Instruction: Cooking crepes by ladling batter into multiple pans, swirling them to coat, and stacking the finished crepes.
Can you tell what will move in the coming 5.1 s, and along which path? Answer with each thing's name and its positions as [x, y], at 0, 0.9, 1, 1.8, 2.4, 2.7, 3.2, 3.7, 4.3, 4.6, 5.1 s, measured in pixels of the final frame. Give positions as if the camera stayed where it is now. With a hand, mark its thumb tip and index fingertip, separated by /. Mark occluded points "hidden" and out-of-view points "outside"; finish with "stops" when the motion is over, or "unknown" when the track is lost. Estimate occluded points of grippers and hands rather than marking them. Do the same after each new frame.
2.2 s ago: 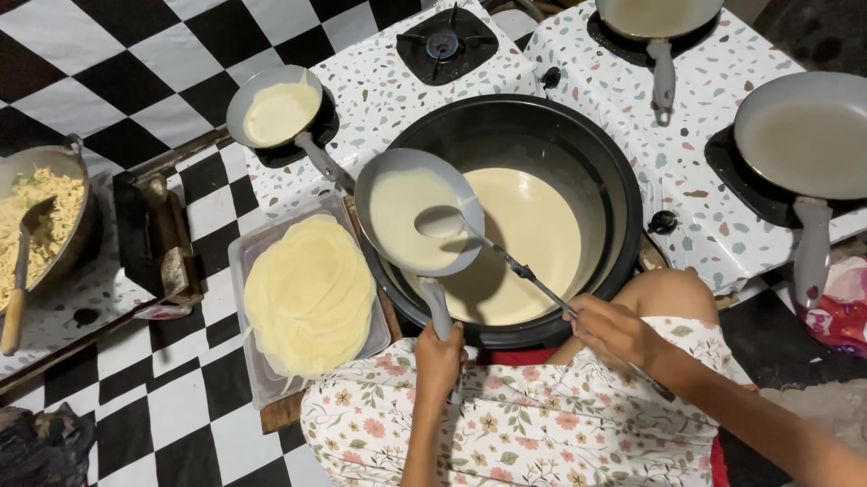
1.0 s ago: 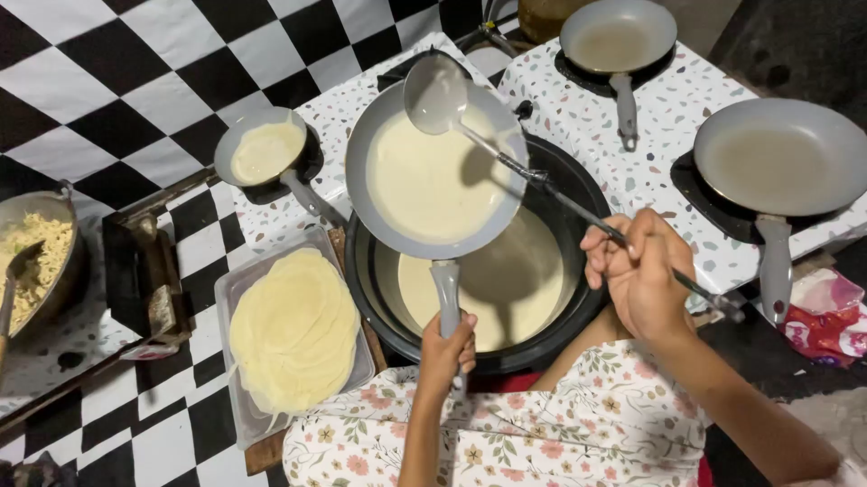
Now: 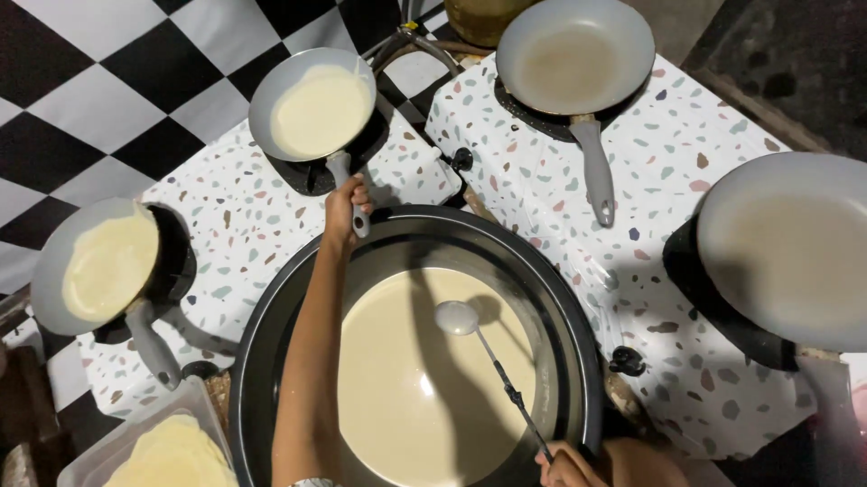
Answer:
long-handled metal ladle: [513, 394] [520, 390] [528, 392] [493, 360] [474, 335] [470, 347] [479, 482] outside outside outside outside
gray frying pan: [576, 57] [590, 48] [590, 55] [329, 421] [319, 415] [342, 420] [396, 455] [348, 466] [341, 460] outside outside
left hand: [356, 173]/[360, 177] [587, 188]/[583, 197] [569, 223]/[557, 232] outside outside outside outside outside outside outside outside
right hand: [548, 467]/[539, 459] [550, 458]/[545, 451] [552, 454]/[553, 458] [515, 368]/[511, 385] [508, 327]/[506, 342] [511, 334]/[507, 356] outside outside outside outside outside

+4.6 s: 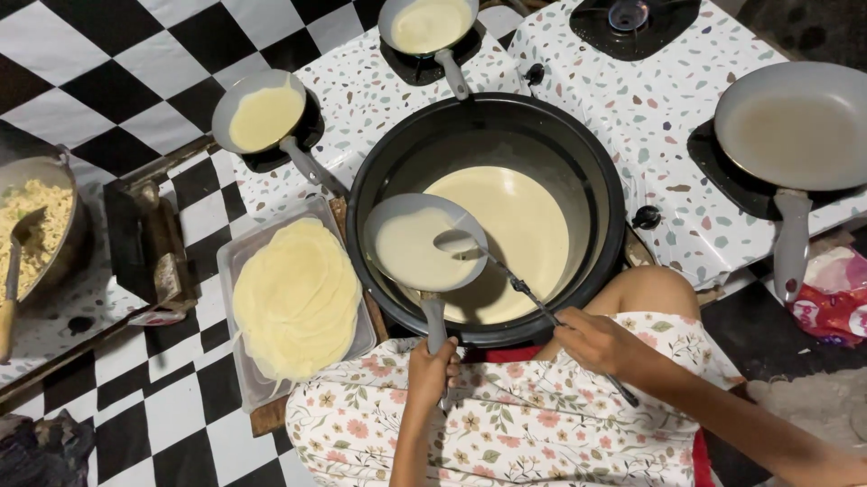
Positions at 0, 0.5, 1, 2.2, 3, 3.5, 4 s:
long-handled metal ladle: [519, 284] [527, 213] [523, 185] [515, 261] [520, 250] [523, 243] [542, 212]
gray frying pan: [425, 245] [438, 214] [408, 121] outside outside stops
gray frying pan: [797, 129] [797, 129] [797, 129] [797, 129] [797, 129] [777, 57] [428, 163]
left hand: [453, 340]/[450, 347] [468, 332]/[473, 340] [488, 297]/[481, 306] [624, 42]/[619, 57] [732, 234]/[708, 256] [776, 157]/[746, 175] [444, 282]/[435, 306]
right hand: [565, 336]/[561, 335] [584, 284]/[589, 296] [592, 283]/[590, 302] [533, 308]/[524, 308] unknown

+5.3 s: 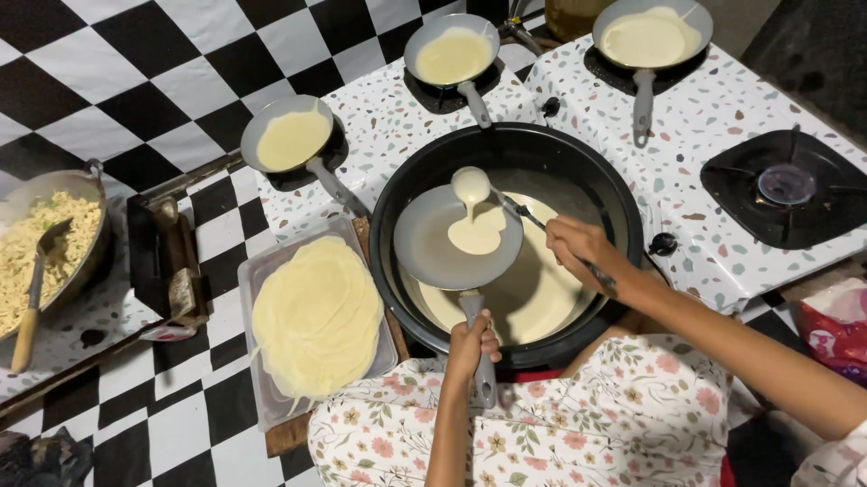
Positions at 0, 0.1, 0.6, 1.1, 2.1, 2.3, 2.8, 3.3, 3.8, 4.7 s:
long-handled metal ladle: [523, 211] [523, 213] [518, 211] [518, 266] [569, 258] [590, 244] [575, 224] [574, 288] [520, 291] [557, 276]
gray frying pan: [458, 239] [460, 242] [455, 217] [445, 187] [483, 236] [473, 200] [439, 184] [491, 221] [796, 167] [787, 175]
left hand: [484, 312]/[487, 330] [488, 316]/[490, 334] [503, 323]/[507, 347] [495, 302]/[496, 322] [503, 324]/[491, 348] [520, 319]/[508, 344] [486, 304]/[482, 323] [509, 345]/[496, 362] [749, 247]/[730, 260] [685, 399]/[681, 393]
right hand: [555, 234]/[552, 250] [558, 244]/[556, 256] [570, 275]/[571, 278] [571, 329]/[584, 335] [612, 334]/[608, 332] [648, 339]/[636, 336] [638, 275]/[634, 306] [603, 312]/[596, 318] [544, 347]/[540, 337] [573, 302]/[569, 308]

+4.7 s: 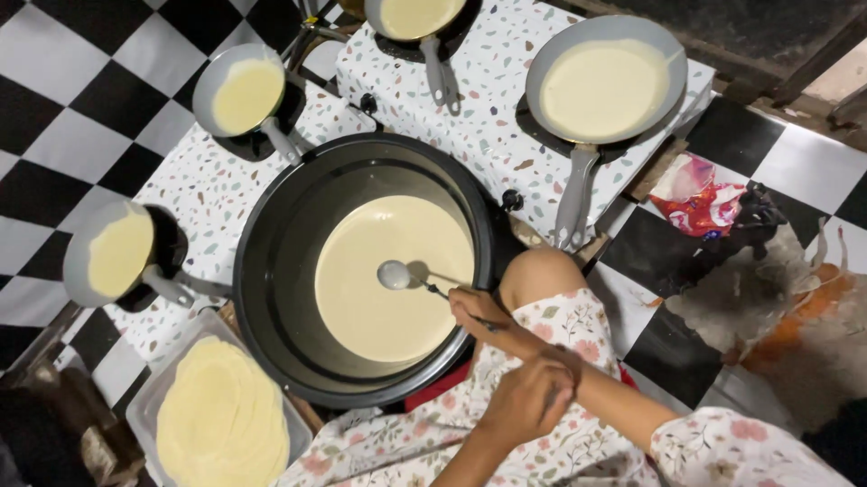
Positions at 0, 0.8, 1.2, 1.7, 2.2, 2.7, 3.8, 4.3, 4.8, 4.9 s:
long-handled metal ladle: [432, 288] [440, 295] [437, 298] [436, 299] [436, 306] [435, 309] [337, 274] [405, 327] [421, 333] [422, 331]
left hand: [564, 385]/[561, 379] [549, 384]/[547, 395] [548, 386]/[547, 397] [547, 386]/[547, 398] [543, 387]/[543, 399] [542, 387]/[543, 400] [535, 384]/[539, 395] [544, 388]/[543, 403] [533, 386]/[537, 402] [532, 385]/[536, 402]
right hand: [457, 307]/[456, 315] [473, 301]/[471, 316] [472, 302]/[471, 317] [471, 301]/[468, 317] [467, 304]/[466, 320] [465, 305]/[464, 321] [332, 273]/[344, 280] [437, 325]/[445, 343] [431, 332]/[436, 339] [429, 333]/[434, 337]

